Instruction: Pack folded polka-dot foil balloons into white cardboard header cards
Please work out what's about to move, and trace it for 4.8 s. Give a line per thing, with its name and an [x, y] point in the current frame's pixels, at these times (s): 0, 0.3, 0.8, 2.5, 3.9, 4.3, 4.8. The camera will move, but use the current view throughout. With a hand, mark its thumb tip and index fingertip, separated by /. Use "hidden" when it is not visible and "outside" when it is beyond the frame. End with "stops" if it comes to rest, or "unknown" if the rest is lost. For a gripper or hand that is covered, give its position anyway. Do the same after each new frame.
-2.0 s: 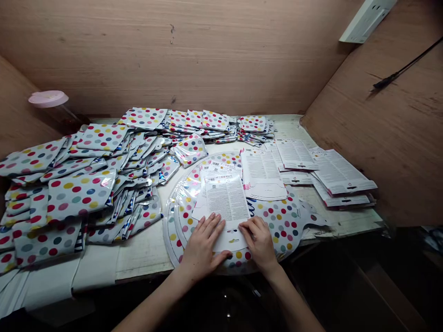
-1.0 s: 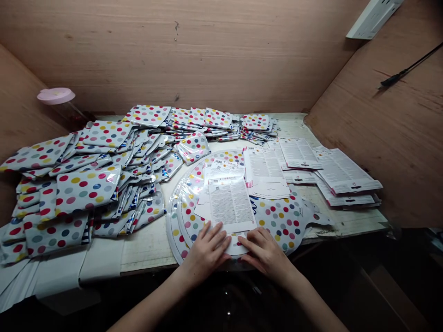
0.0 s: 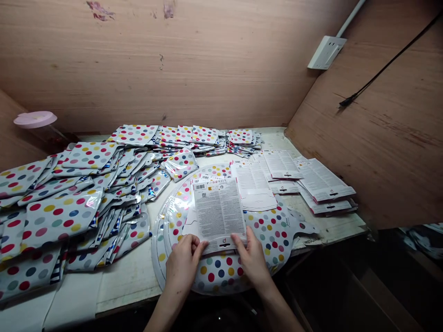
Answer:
white cardboard header card: [219, 214] [293, 165] [297, 169] stops
white cardboard header card: hidden [211, 203] [198, 196] [174, 200] [207, 222] [210, 217] [210, 224]
left hand: [205, 239]/[200, 250] [209, 217]/[189, 205] [199, 225]/[187, 213] [145, 208]/[188, 182] [196, 218]/[221, 207] [209, 235]/[208, 217] [218, 268]/[217, 233]
right hand: [235, 232]/[235, 226] [302, 166]/[307, 169] [225, 230]/[217, 226] [238, 140]/[235, 141] [210, 246]/[199, 230] [230, 236]/[226, 236] [228, 233]/[225, 237]

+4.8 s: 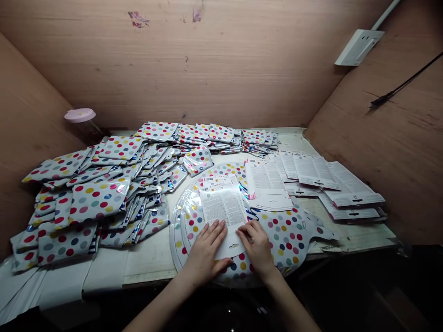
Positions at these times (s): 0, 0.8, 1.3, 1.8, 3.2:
left hand: [231, 261]/[231, 228] [231, 262]/[228, 224] [230, 262]/[228, 225] [224, 286]/[226, 249] [214, 212]/[206, 212]
right hand: [241, 229]/[238, 233] [241, 229]/[238, 235] [239, 243]/[238, 249] [235, 266]/[230, 247] [333, 185]/[343, 186]

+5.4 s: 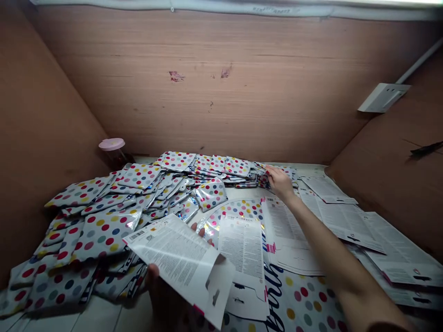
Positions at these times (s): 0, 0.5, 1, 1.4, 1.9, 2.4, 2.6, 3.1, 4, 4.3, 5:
white cardboard header card: hidden [182, 268] [189, 287] outside [241, 298] [236, 294] [237, 294] [239, 289] [244, 279] [245, 276] [379, 247]
folded polka-dot foil balloon: [276, 172] [244, 299] [239, 324] hidden hidden hidden hidden hidden hidden hidden hidden
right hand: [269, 176]/[264, 172] [250, 325]/[236, 311] outside/[225, 316] outside/[218, 299] [261, 309]/[255, 308] [259, 314]/[256, 321] [255, 308]/[254, 317] outside [253, 314]/[258, 320] [255, 311]/[271, 319] [393, 264]/[403, 253]

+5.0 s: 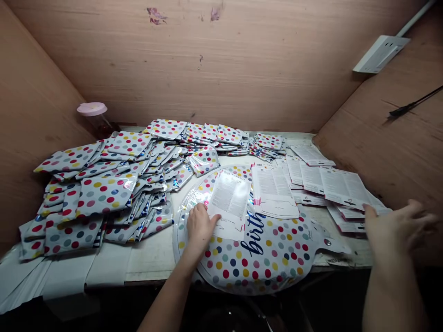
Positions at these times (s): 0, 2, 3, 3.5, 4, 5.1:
white cardboard header card: [228, 200] hidden [155, 220] [179, 220] [220, 231] [227, 235]
folded polka-dot foil balloon: [204, 160] [204, 160] [216, 233] [217, 254] hidden hidden
right hand: [348, 202]/[358, 194] [203, 234]/[194, 230] [230, 244]/[212, 226] [224, 273]/[212, 242] [226, 279]/[209, 263] [245, 248]/[242, 253]

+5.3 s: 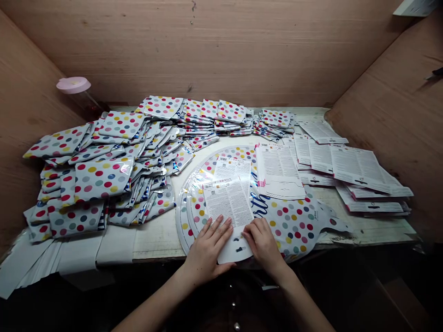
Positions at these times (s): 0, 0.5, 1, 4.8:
white cardboard header card: [229, 217] [229, 217] [231, 210] [359, 158]
right hand: [247, 231]/[245, 237] [250, 244]/[247, 249] [243, 245]/[237, 246] [265, 134]/[269, 116]

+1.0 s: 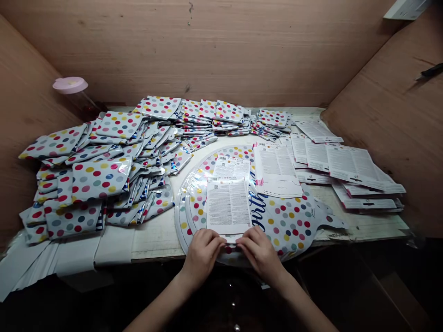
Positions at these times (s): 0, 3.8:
white cardboard header card: [228, 208] [352, 156]
right hand: [241, 242]/[235, 243] [261, 133]/[266, 115]

